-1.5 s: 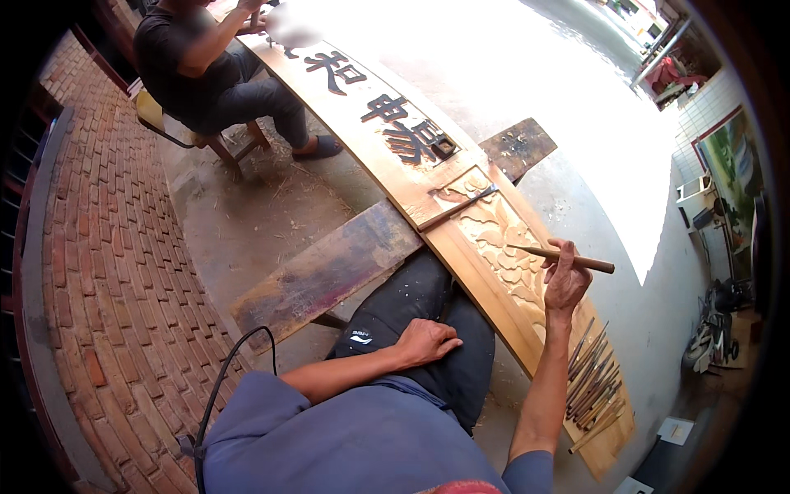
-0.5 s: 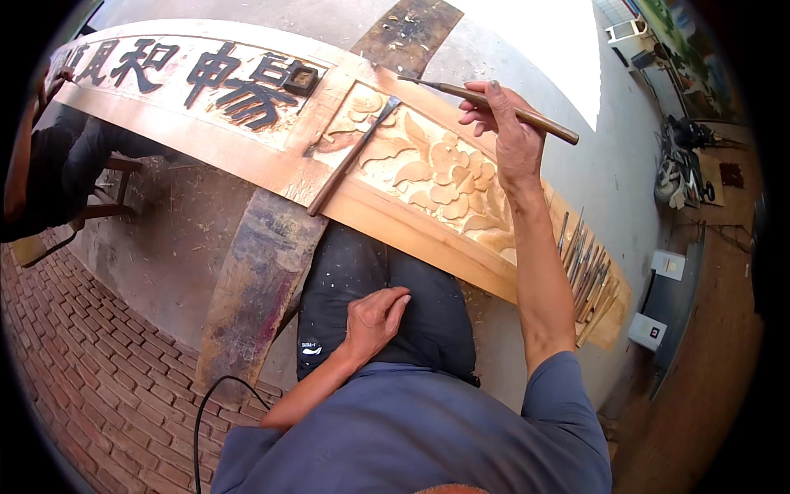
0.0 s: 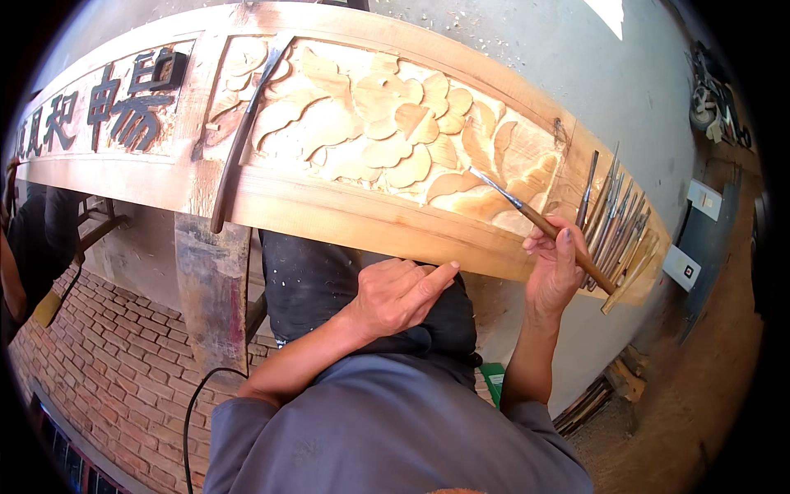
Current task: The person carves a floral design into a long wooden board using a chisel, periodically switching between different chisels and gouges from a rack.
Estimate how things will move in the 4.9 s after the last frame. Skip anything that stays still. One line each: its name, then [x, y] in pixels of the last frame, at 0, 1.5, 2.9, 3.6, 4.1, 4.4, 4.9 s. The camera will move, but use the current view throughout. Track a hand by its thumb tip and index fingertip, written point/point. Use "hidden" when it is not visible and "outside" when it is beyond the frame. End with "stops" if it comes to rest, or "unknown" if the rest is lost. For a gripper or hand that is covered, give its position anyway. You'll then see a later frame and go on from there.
narrow wooden-handled carving chisel: [543, 226] [520, 279] [518, 270] [522, 252] [516, 253] [515, 251] [516, 258]
left hand: [438, 273]/[452, 262] [464, 252]/[485, 231] [457, 254]/[480, 222] [462, 237]/[477, 207] [462, 230]/[478, 203] [463, 232]/[478, 201] [465, 240]/[484, 208]
right hand: [565, 231]/[547, 216] [520, 281]/[521, 262] [515, 271]/[511, 249] [517, 251]/[511, 234] [517, 248]/[508, 234] [516, 243]/[509, 231] [524, 250]/[517, 239]

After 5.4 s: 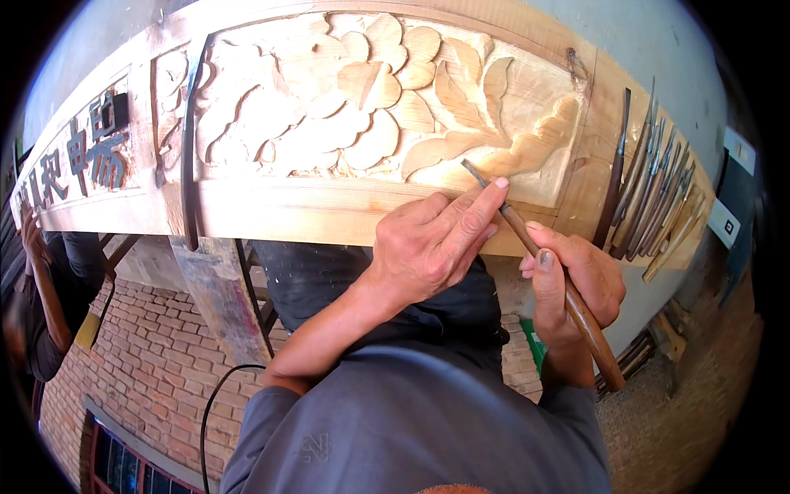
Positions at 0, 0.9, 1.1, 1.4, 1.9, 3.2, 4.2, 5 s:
narrow wooden-handled carving chisel: [538, 252] [515, 260] [489, 274] [488, 274] [489, 270] [486, 281] [471, 274] [491, 274]
left hand: [475, 219]/[499, 178] [471, 222]/[489, 192] [462, 221]/[484, 192] [452, 221]/[475, 193] [459, 226]/[476, 189] [451, 220]/[475, 198] [441, 218]/[456, 193] [450, 219]/[470, 194]
right hand: [543, 249]/[533, 228] [505, 273]/[517, 245] [469, 290]/[492, 258] [479, 281]/[492, 254] [482, 275]/[495, 250] [477, 284]/[485, 258] [461, 277]/[470, 249] [477, 275]/[489, 249]

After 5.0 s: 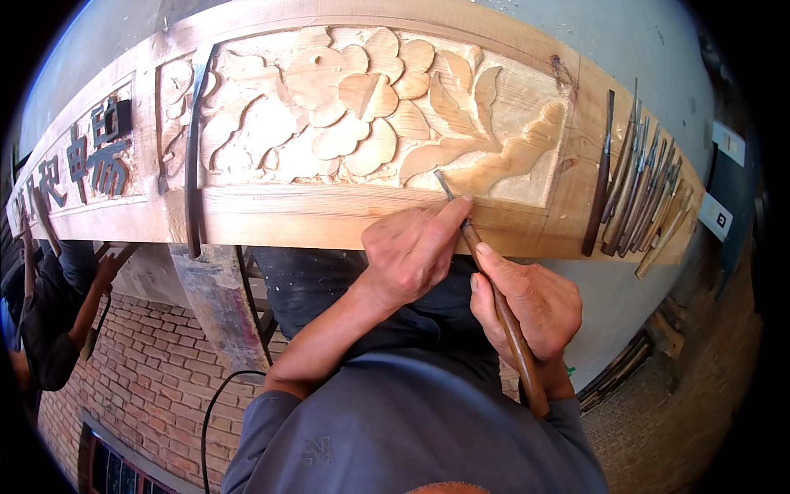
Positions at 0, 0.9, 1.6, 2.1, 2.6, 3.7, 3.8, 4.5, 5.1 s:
narrow wooden-handled carving chisel: [488, 272] [501, 263] [508, 244] [498, 258] [543, 249] [547, 186] [547, 186] [535, 215] [521, 262]
left hand: [446, 222]/[464, 197] [451, 220]/[475, 195] [463, 211]/[470, 174] [457, 219]/[469, 179] [482, 229]/[502, 195] [493, 213]/[510, 166] [494, 212]/[509, 165] [475, 218]/[494, 174] [478, 263]/[503, 236]
right hand: [474, 273]/[485, 246] [498, 265]/[496, 244] [502, 240]/[499, 216] [487, 251]/[491, 229] [567, 254]/[537, 229] [570, 167]/[536, 174] [569, 166]/[535, 172] [556, 202]/[519, 200] [562, 259]/[517, 249]

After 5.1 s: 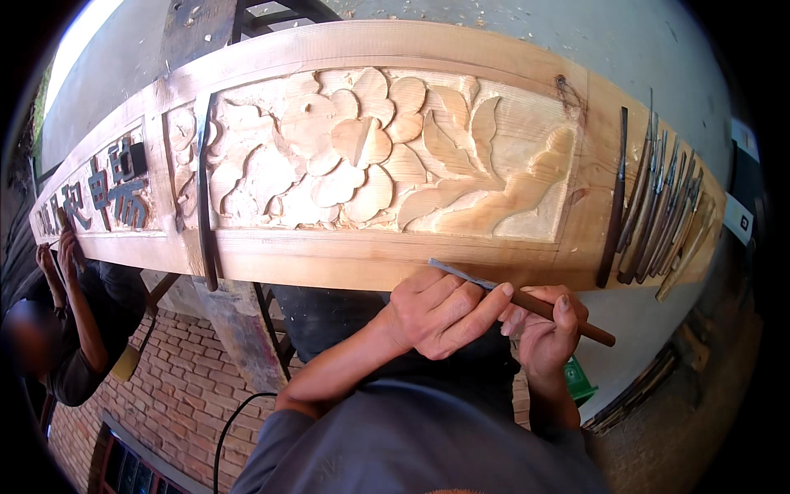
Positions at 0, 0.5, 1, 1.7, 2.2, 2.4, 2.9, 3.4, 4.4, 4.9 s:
narrow wooden-handled carving chisel: [525, 300] [528, 274] [515, 272] [515, 288] [517, 294] [515, 293] [507, 263] [526, 321] [571, 266] [519, 298]
left hand: [481, 301]/[504, 278] [475, 268]/[502, 232] [478, 270]/[492, 231] [474, 274]/[491, 242] [471, 271]/[490, 239] [469, 270]/[487, 236] [462, 244]/[451, 201] [489, 277]/[509, 254] [483, 290]/[492, 277] [486, 272]/[500, 242]
right hand: [569, 296]/[523, 285] [565, 275]/[520, 259] [551, 271]/[508, 258] [532, 298]/[515, 270] [530, 300]/[514, 272] [533, 297]/[512, 268] [452, 240]/[481, 259] [537, 336]/[528, 299] [586, 298]/[582, 257] [522, 313]/[528, 286]

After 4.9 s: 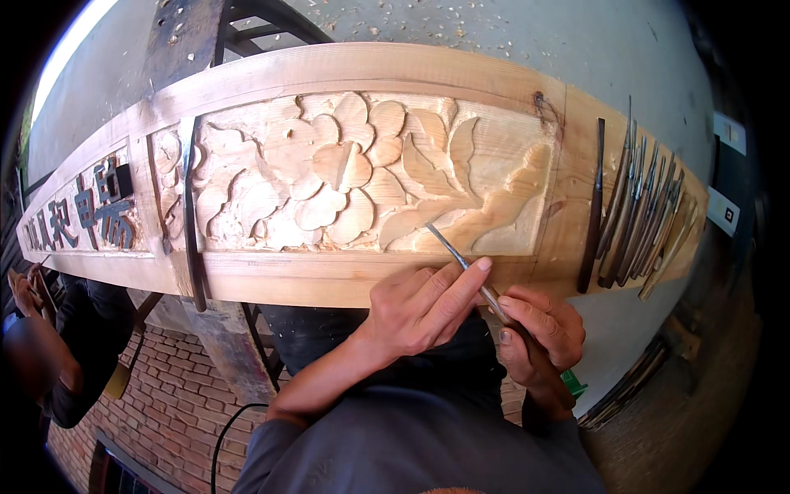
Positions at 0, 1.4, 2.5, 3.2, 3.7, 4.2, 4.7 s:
narrow wooden-handled carving chisel: [501, 311] [541, 221] [498, 236] [408, 294] [338, 327] [402, 298] [182, 221]
left hand: [468, 286]/[480, 259] [466, 327]/[455, 314] [449, 303]/[448, 295] [375, 270]/[366, 255] [324, 276]/[298, 266] [366, 273]/[343, 270] [364, 251]/[351, 259]
right hand: [505, 325]/[509, 300] [505, 259]/[522, 230] [481, 244]/[499, 211] [412, 304]/[399, 263] [287, 333]/[301, 298] [401, 301]/[386, 277] [161, 226]/[160, 198]

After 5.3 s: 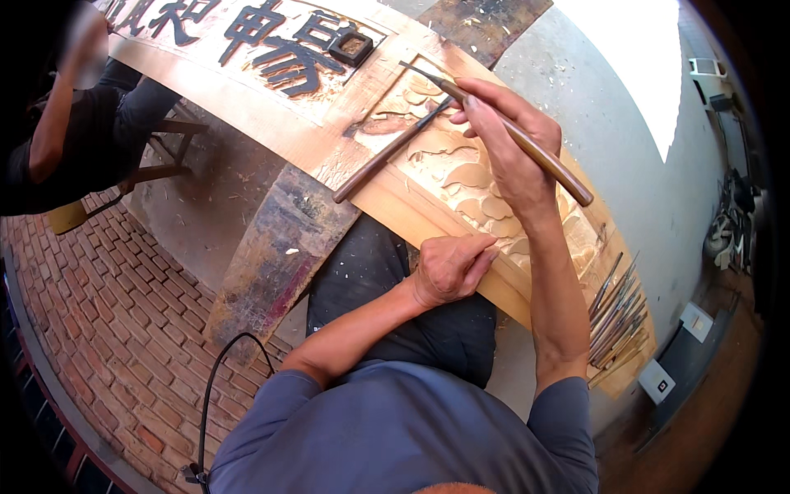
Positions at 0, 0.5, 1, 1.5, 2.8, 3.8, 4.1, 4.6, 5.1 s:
narrow wooden-handled carving chisel: [494, 117] [534, 283] [524, 273] [523, 273] [532, 303] [525, 305] [518, 294] [532, 313] [522, 305]
left hand: [494, 249]/[494, 237] [512, 290]/[518, 249] [512, 286]/[508, 241] [513, 282]/[507, 238] [510, 292]/[519, 261] [491, 271]/[512, 255] [486, 262]/[508, 245] [502, 284]/[519, 265] [500, 277]/[515, 262]
right hand: [474, 107]/[463, 92] [532, 287]/[529, 268] [524, 274]/[519, 259] [524, 271]/[518, 257] [529, 294]/[529, 280] [521, 293]/[524, 274] [513, 282]/[516, 265] [529, 306]/[529, 288] [518, 295]/[521, 277]

